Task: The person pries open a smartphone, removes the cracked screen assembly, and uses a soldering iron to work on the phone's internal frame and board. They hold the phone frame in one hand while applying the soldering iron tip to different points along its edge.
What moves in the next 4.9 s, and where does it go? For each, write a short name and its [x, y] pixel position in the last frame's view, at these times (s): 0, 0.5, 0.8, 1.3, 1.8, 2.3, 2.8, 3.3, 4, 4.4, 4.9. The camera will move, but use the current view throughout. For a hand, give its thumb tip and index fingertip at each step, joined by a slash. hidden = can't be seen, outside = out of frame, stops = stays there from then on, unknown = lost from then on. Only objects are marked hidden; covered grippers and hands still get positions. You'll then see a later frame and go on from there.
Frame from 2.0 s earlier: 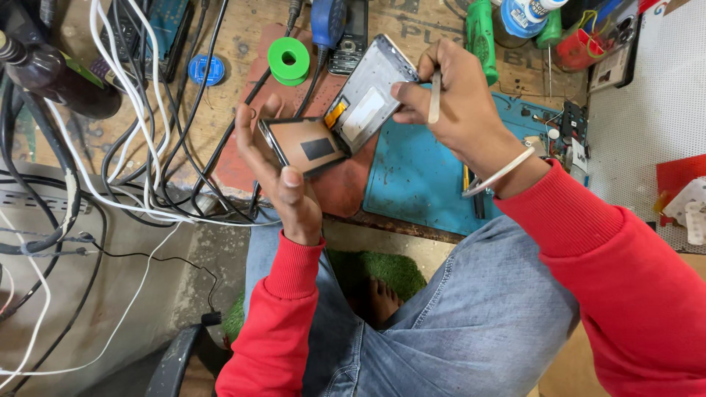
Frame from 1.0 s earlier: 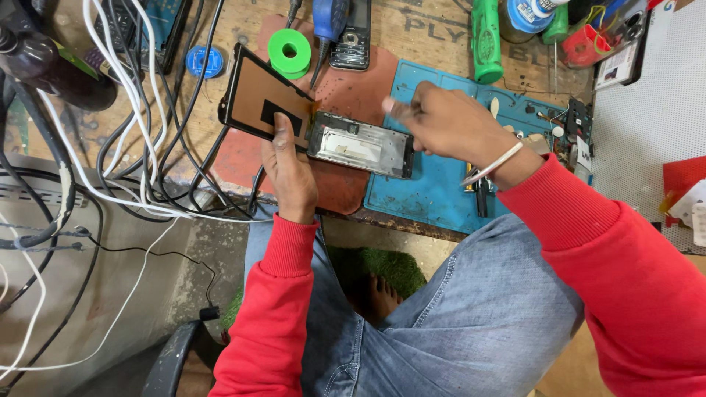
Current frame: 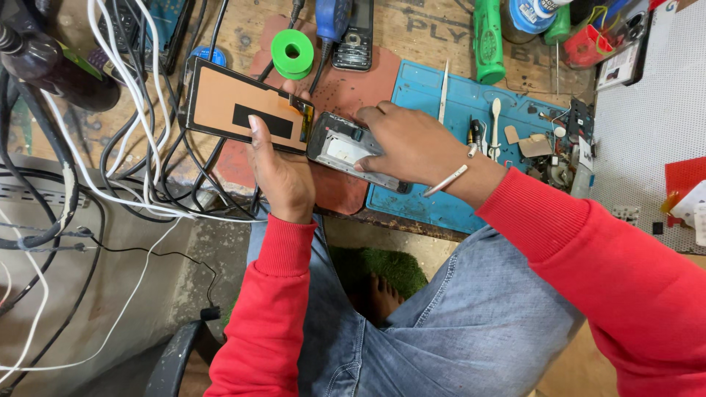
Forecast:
copper-backed phone screen assembly: [250, 108] [243, 115] [256, 110] [358, 127] stops
silver smartphone frame: [359, 153] [372, 142] [442, 94] [437, 86] [358, 138] [313, 135] [301, 129] [268, 122] [260, 128] [268, 133] [268, 139]
green-handled soldering iron tool: [488, 39] [488, 39] [488, 39] [488, 39] [488, 39] [491, 20] [545, 57] [430, 143] stops
left hand: [244, 111]/[261, 77] [228, 111]/[250, 79] [253, 108]/[264, 83] [363, 129]/[341, 82] [302, 114]/[367, 97] [264, 117]/[322, 88] [249, 125]/[303, 85] [213, 136]/[254, 81] [207, 144]/[246, 86] [206, 150]/[264, 84] [201, 159]/[269, 97]
right hand: [346, 173]/[348, 110] [376, 159]/[386, 132] [429, 110]/[456, 86] [420, 96]/[452, 78] [395, 70]/[406, 100] [462, 43]/[505, 1] [554, 63]/[525, 49] [420, 154]/[429, 143] [424, 163]/[430, 152] stops

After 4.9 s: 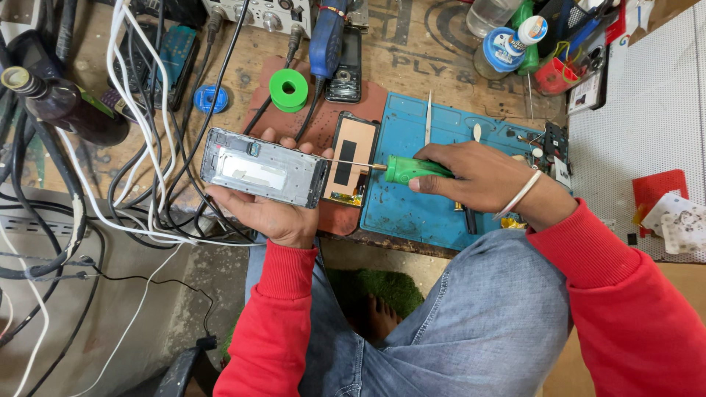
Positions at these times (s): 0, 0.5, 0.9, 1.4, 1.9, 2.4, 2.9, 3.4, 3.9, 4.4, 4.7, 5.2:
silver smartphone frame: [265, 168] [261, 170] [261, 172] [257, 173] [259, 172] [265, 168] [270, 165] [273, 165] [278, 163] [281, 163] [274, 172] [272, 171]
green-handled soldering iron tool: [419, 171] [421, 173] [423, 176] [426, 171] [424, 170] [424, 170] [426, 170] [425, 170] [424, 168] [424, 169] [434, 153] [427, 169]
left hand: [201, 187]/[266, 129] [196, 190]/[261, 130] [199, 190]/[258, 136] [197, 193]/[256, 138] [199, 187]/[260, 137] [208, 182]/[273, 137] [209, 176]/[279, 136] [214, 177]/[287, 135] [219, 173]/[296, 137] [222, 168]/[299, 137] [218, 179]/[287, 143] [235, 168]/[283, 137]
right hand: [412, 184]/[417, 171] [415, 185]/[420, 171] [421, 184]/[423, 165] [420, 183]/[425, 162] [420, 182]/[425, 163] [421, 182]/[426, 165] [423, 183]/[427, 163] [423, 180]/[427, 163] [423, 181]/[427, 165] [421, 180]/[424, 164] [427, 164]/[435, 151] [425, 181]/[428, 163]

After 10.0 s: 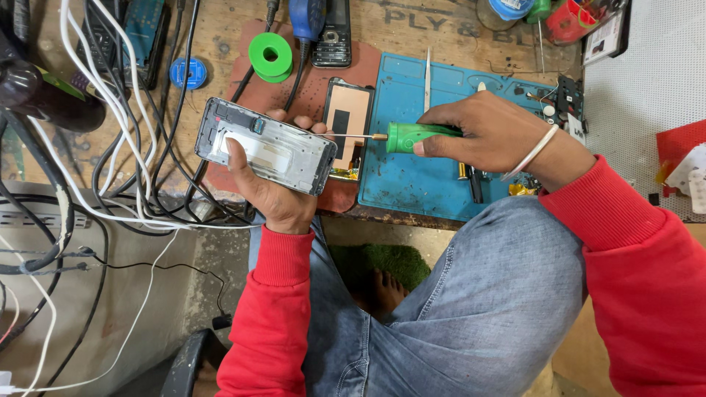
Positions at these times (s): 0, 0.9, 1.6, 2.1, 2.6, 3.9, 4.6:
silver smartphone frame: [265, 146] [239, 149] [261, 144] [270, 145] stops
green-handled soldering iron tool: [421, 139] [396, 142] [412, 139] [418, 138] [424, 138] stops
left hand: [224, 144]/[281, 114] [203, 152]/[258, 129] [217, 137]/[277, 111] [211, 144]/[288, 110] [206, 146]/[294, 104] [210, 149]/[281, 110] [212, 149]/[285, 110]
right hand: [423, 151]/[424, 130] [396, 155]/[401, 142] [411, 153]/[415, 135] [419, 152]/[417, 133] [425, 151]/[423, 131] [424, 147]/[424, 127] [424, 146]/[425, 124]

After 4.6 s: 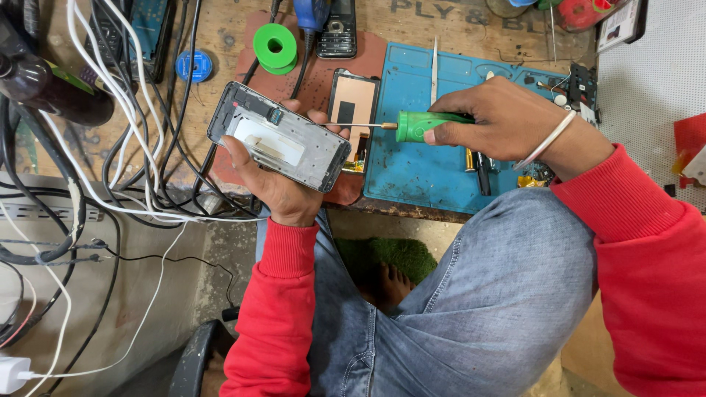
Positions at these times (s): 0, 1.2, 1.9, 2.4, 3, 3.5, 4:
green-handled soldering iron tool: [431, 127] [419, 125] [416, 124] [417, 124] [418, 124] [427, 119] [436, 105]
left hand: [220, 143]/[292, 104] [222, 133]/[275, 96] [223, 135]/[277, 97] [225, 134]/[278, 100] [229, 135]/[288, 102] [232, 143]/[291, 109] [245, 148]/[319, 123]
right hand: [433, 140]/[434, 117] [421, 136]/[422, 124] [417, 133]/[421, 131] [417, 131]/[421, 128] [418, 132]/[421, 123] [421, 133]/[429, 110] [430, 112]/[429, 101]

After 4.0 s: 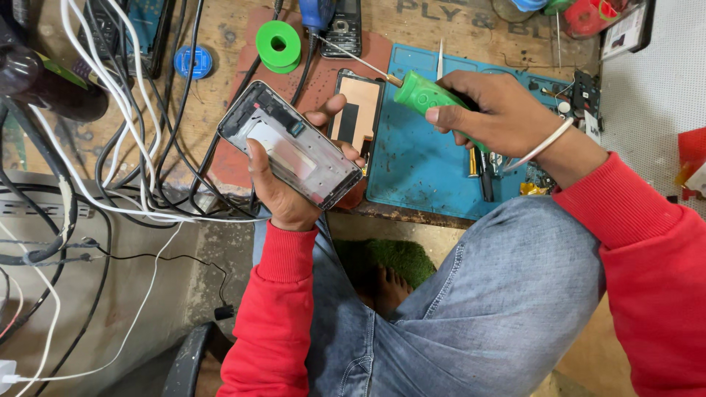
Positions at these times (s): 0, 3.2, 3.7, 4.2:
silver smartphone frame: [290, 146] [292, 182] [292, 181] [291, 174]
green-handled soldering iron tool: [439, 107] [362, 176] [363, 175] [362, 162]
left hand: [244, 146]/[320, 122] [254, 205]/[321, 174] [256, 204]/[323, 171] [257, 195]/[320, 157]

